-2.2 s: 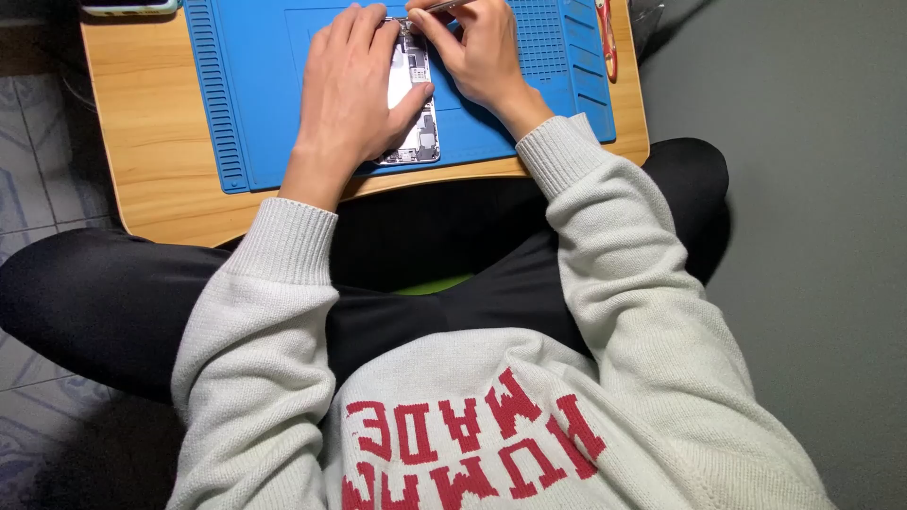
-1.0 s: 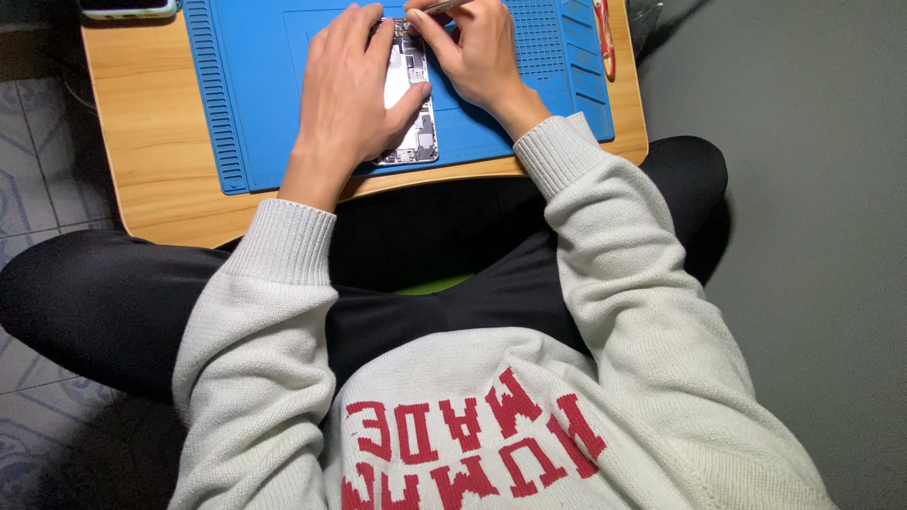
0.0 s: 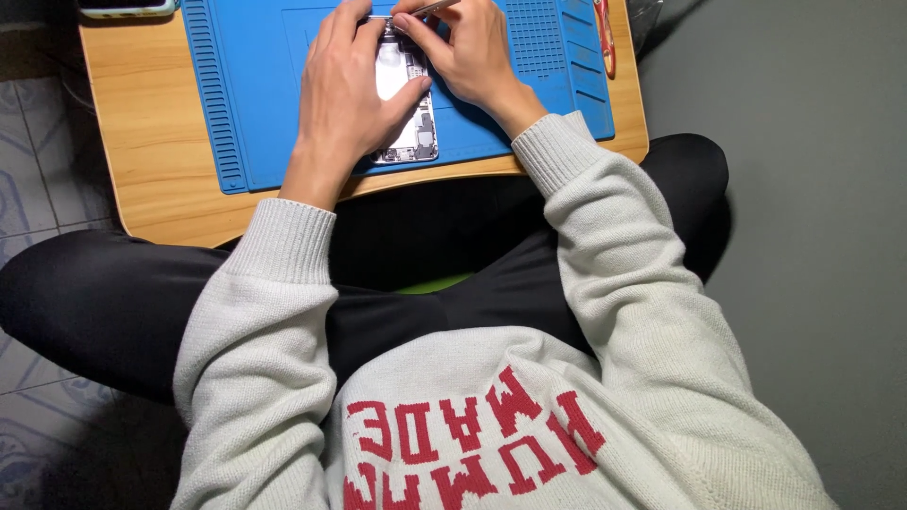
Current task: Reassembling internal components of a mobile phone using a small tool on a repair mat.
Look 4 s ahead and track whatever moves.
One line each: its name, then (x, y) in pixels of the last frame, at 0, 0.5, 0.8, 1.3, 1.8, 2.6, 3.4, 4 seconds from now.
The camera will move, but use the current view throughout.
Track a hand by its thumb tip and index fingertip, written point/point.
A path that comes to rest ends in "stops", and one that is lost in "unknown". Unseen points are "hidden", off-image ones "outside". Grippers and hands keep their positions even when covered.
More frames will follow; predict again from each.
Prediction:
left hand: (425, 76)/(389, 25) (426, 74)/(377, 34) (425, 72)/(380, 35) (425, 74)/(384, 34) (424, 74)/(386, 27) (416, 63)/(386, 25) (388, 28)/(387, 28) (402, 38)/(392, 41)
right hand: (397, 13)/(396, 14) (407, 7)/(408, 14) (407, 5)/(408, 9) (411, 3)/(422, 22) (406, 10)/(407, 10) (400, 16)/(396, 22) (454, 1)/(438, 14) (453, 9)/(448, 24)

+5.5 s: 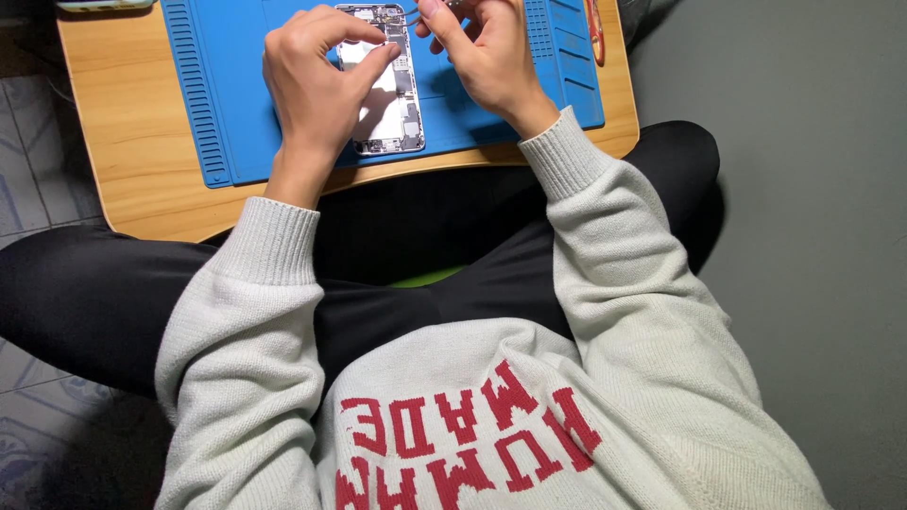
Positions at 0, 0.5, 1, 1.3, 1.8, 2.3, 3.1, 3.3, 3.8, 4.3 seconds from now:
curved metal tweezers: (437, 7) (453, 5) (449, 17) (446, 19) (443, 23) (448, 16) (447, 24) stops
left hand: (398, 39)/(384, 41) (397, 37)/(384, 37) (398, 39)/(383, 38) (400, 39)/(383, 40) (401, 41)/(383, 43) (388, 21)/(386, 15) (390, 24)/(397, 44) stops
right hand: (424, 5)/(419, 10) (429, 3)/(420, 10) (416, 17)/(414, 26) (410, 24)/(410, 34) (408, 27)/(409, 38) (419, 19)/(418, 21) (411, 28)/(415, 27) stops

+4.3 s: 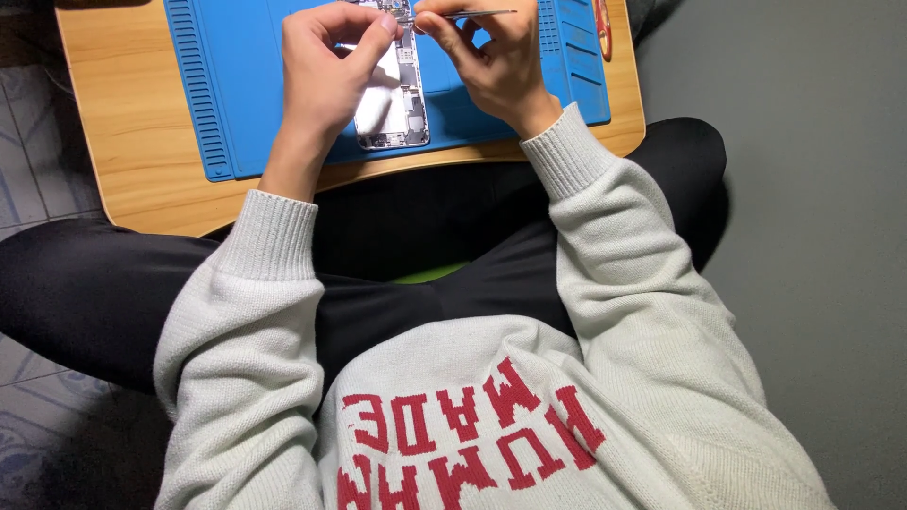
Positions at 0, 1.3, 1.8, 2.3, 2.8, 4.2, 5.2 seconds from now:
curved metal tweezers: (456, 16) (453, 16) outside outside outside outside (423, 20)
left hand: (394, 17)/(405, 29) (392, 17)/(389, 14) (392, 48)/(372, 17) (394, 47)/(373, 11) (391, 48)/(377, 13) (391, 48)/(373, 9) (417, 137)/(402, 79)
right hand: (418, 21)/(421, 14) (419, 14)/(417, 14) outside outside outside outside (402, 1)/(399, 2)

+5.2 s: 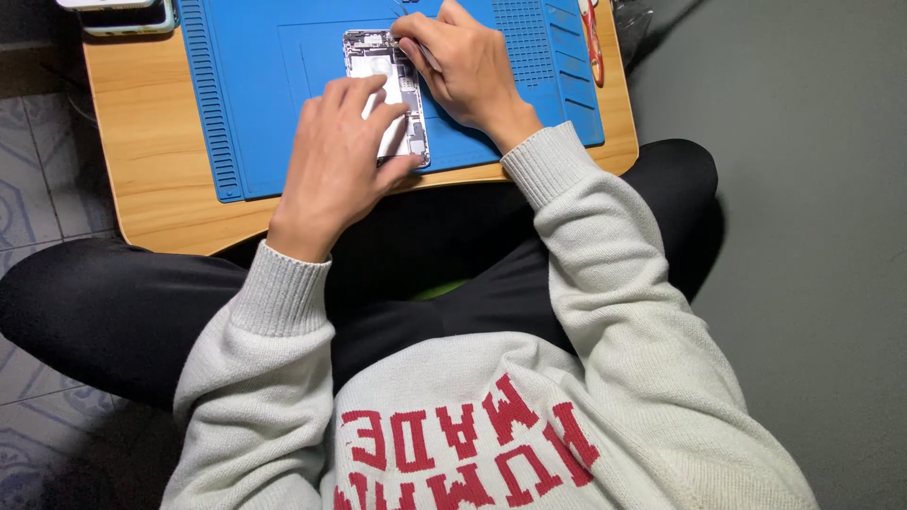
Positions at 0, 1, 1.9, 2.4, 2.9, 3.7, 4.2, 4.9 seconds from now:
opened phone chassis: (385, 98) (385, 93) (371, 67) (370, 63) (347, 73) (321, 78) (323, 73) (298, 62)
curved metal tweezers: (424, 54) (426, 41) (438, 59) (437, 73) (422, 93) (481, 23) (475, 22) (464, 27)
left hand: (418, 161)/(404, 107) (414, 173)/(413, 113) (389, 99)/(392, 87) (394, 93)/(331, 7) (400, 91)/(297, 15) (356, 86)/(281, 5) (373, 86)/(289, 8) (321, 84)/(311, 85)
right hand: (404, 37)/(402, 37) (408, 23)/(401, 25) (418, 82)/(417, 58) (396, 75)/(412, 69) (387, 88)/(390, 83) (461, 22)/(445, 31) (462, 11)/(438, 10) (444, 18)/(437, 21)

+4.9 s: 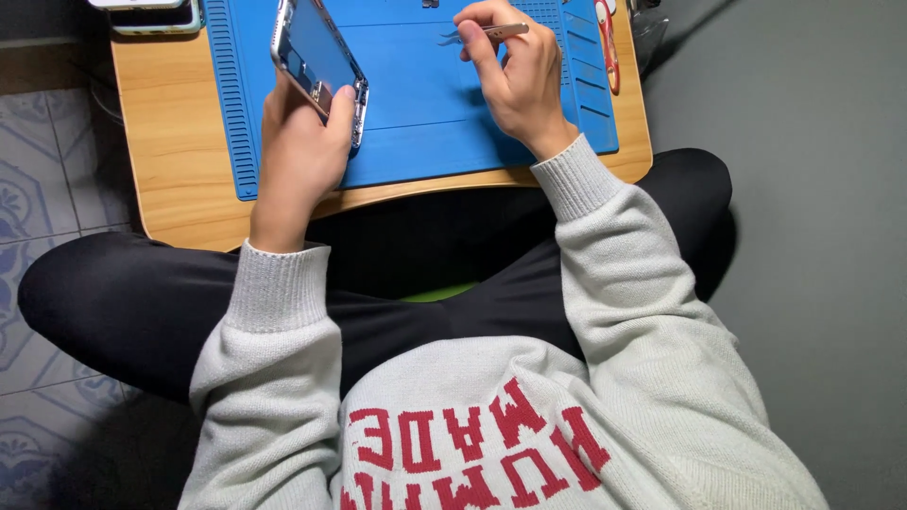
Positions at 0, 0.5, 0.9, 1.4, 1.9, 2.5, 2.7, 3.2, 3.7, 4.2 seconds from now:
opened phone chassis: (320, 64) (310, 61) (318, 53) (329, 49) (329, 47) (340, 31) (344, 32) stops
curved metal tweezers: (485, 33) (462, 50) (459, 7) outside outside (486, 69) (479, 90) (491, 72) (450, 99) (455, 96)
left hand: (342, 86)/(331, 86) (337, 111)/(322, 101) (342, 102)/(327, 99) (354, 102)/(336, 95) (354, 101)/(336, 91) (361, 87)/(341, 91) (365, 74)/(344, 72) stops
right hand: (465, 24)/(458, 26) (444, 60)/(447, 52) (436, 3)/(437, 13) outside outside (463, 66)/(459, 72) (457, 90)/(457, 91) (477, 69)/(471, 67) (442, 99)/(436, 93) (448, 93)/(440, 91)

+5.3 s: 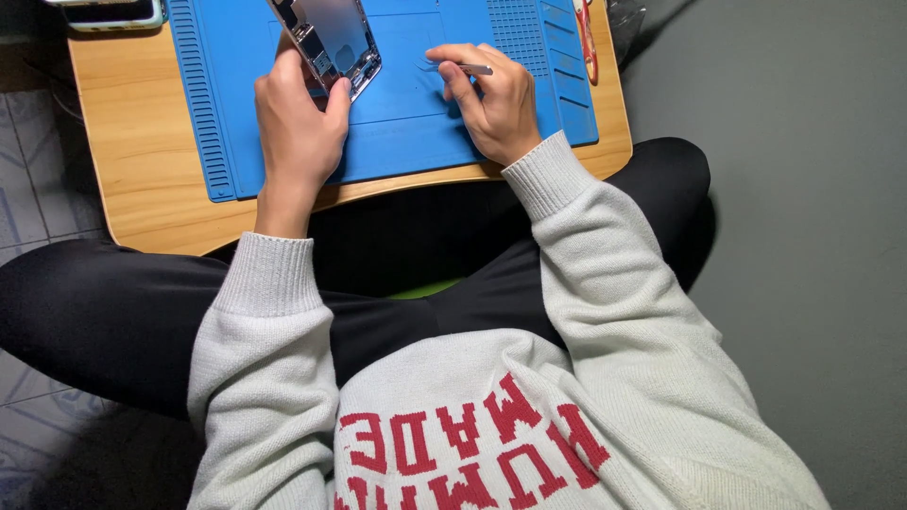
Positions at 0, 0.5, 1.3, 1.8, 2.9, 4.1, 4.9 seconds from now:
curved metal tweezers: (459, 68) (466, 59) (457, 89) (458, 85) (454, 92) (464, 104) (452, 109)
right hand: (444, 64)/(430, 57) (443, 63)/(446, 52) (434, 88)/(435, 88) (434, 85)/(434, 85) (430, 89)/(431, 89) (438, 101)/(440, 104) (429, 104)/(431, 101)

